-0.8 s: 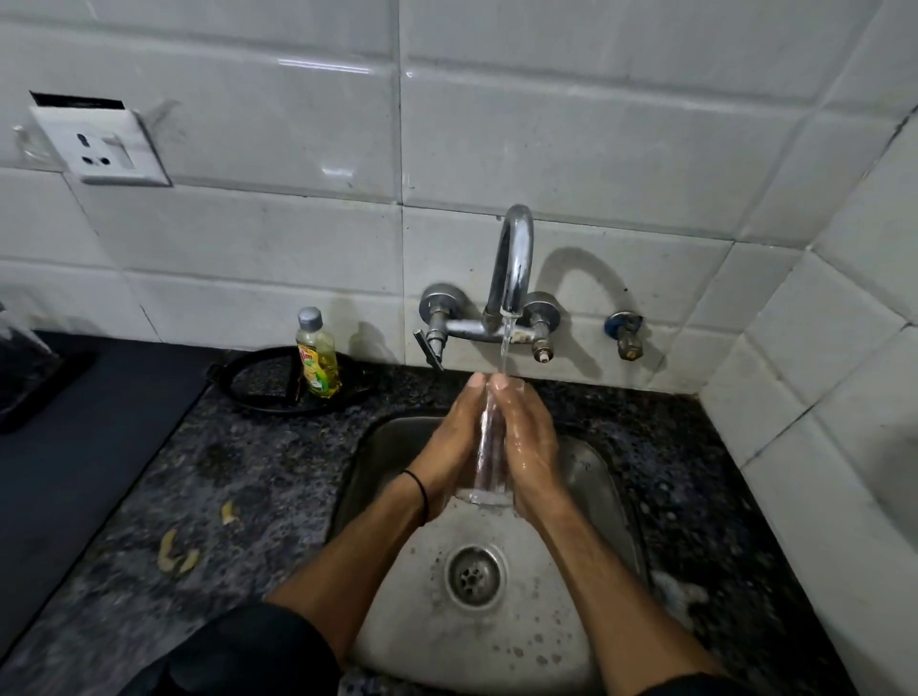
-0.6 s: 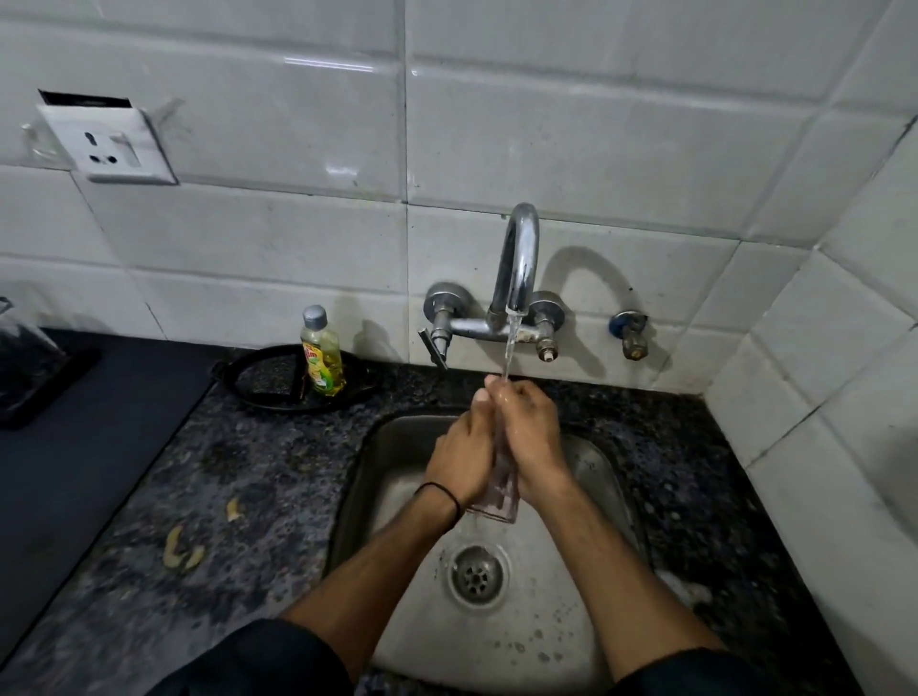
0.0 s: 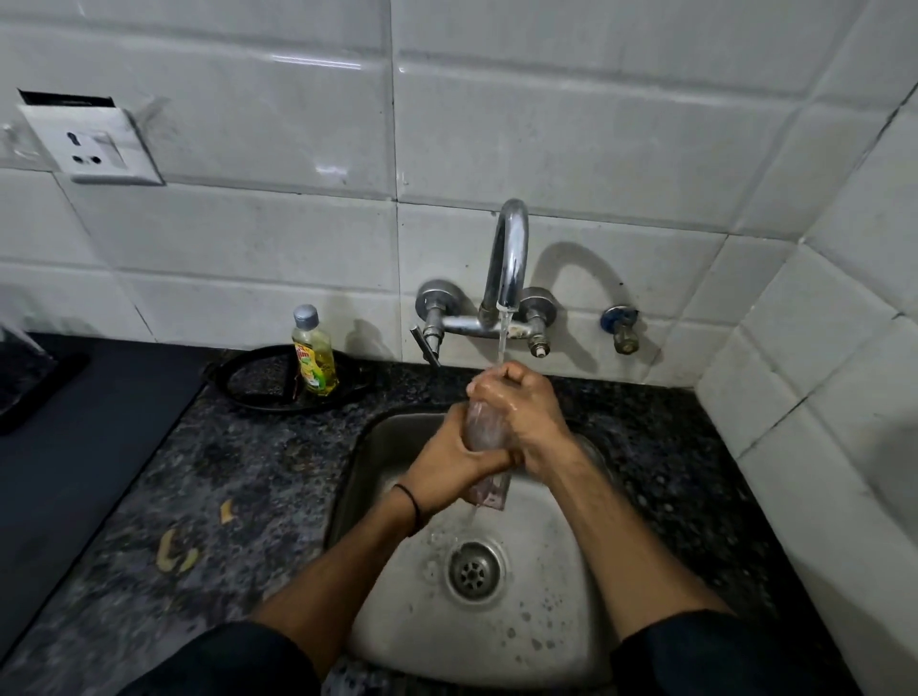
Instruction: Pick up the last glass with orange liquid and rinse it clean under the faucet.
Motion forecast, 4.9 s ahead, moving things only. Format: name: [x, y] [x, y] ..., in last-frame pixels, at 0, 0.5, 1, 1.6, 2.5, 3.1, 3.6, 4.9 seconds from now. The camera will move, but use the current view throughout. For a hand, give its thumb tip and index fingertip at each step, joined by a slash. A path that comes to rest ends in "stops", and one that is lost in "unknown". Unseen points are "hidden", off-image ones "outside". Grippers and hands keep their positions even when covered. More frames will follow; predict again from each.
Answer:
clear ribbed drinking glass: [488, 448] [480, 446] [507, 436] [491, 416] [499, 423] [466, 395] [480, 395] [510, 428]
left hand: [520, 449]/[493, 414] [503, 461]/[494, 433] [529, 416]/[494, 387] [513, 452]/[494, 409] [493, 451]/[500, 400] [490, 438]/[462, 406] [492, 455]/[487, 416] [526, 395]/[524, 395]
right hand: [470, 389]/[478, 386] [477, 382]/[479, 379] [521, 438]/[495, 433] [520, 380]/[509, 389] [472, 487]/[462, 466] [474, 426]/[450, 433] [491, 422]/[473, 418] [536, 418]/[501, 420]

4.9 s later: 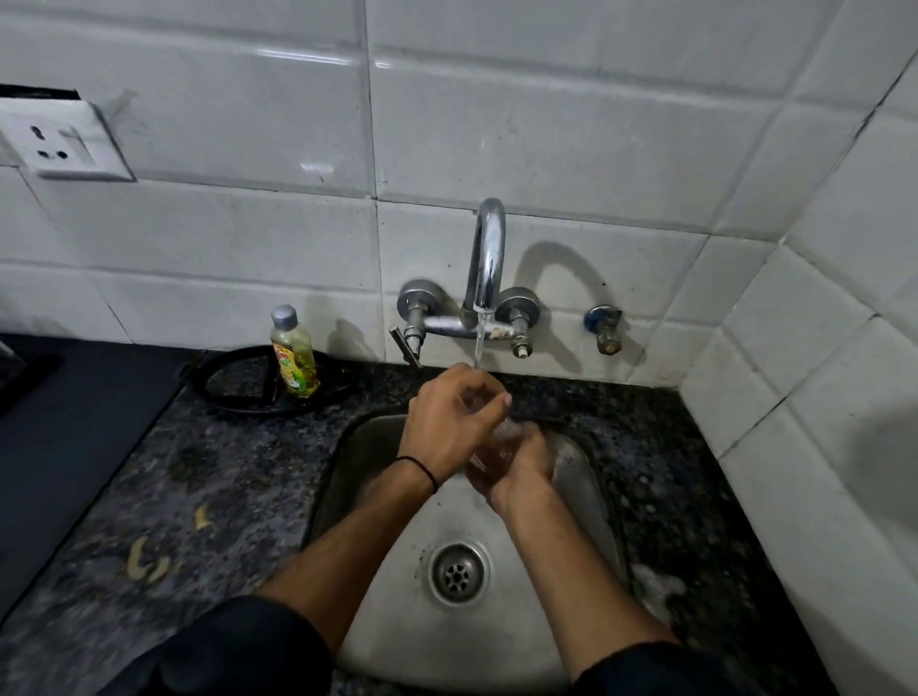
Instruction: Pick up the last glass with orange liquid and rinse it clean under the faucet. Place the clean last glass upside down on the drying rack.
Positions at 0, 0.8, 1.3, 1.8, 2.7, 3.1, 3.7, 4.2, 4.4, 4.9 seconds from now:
clear ribbed drinking glass: [491, 431] [451, 425] [460, 409] [479, 421] [460, 428] [462, 434] [463, 465] [398, 466] [295, 446] outside
left hand: [506, 397]/[503, 397] [413, 383]/[434, 398] [480, 466]/[479, 435] [457, 441]/[466, 404] [448, 403]/[465, 425] [469, 452]/[459, 402] [490, 478]/[482, 416] [405, 459]/[402, 409] [203, 443]/[218, 430] outside
right hand: [517, 419]/[483, 422] [466, 392]/[482, 400] [434, 410]/[449, 359] [459, 426]/[473, 437] [452, 432]/[465, 441] [504, 417]/[493, 438] [457, 508]/[469, 462] [356, 499]/[394, 432] [250, 480]/[284, 436] outside

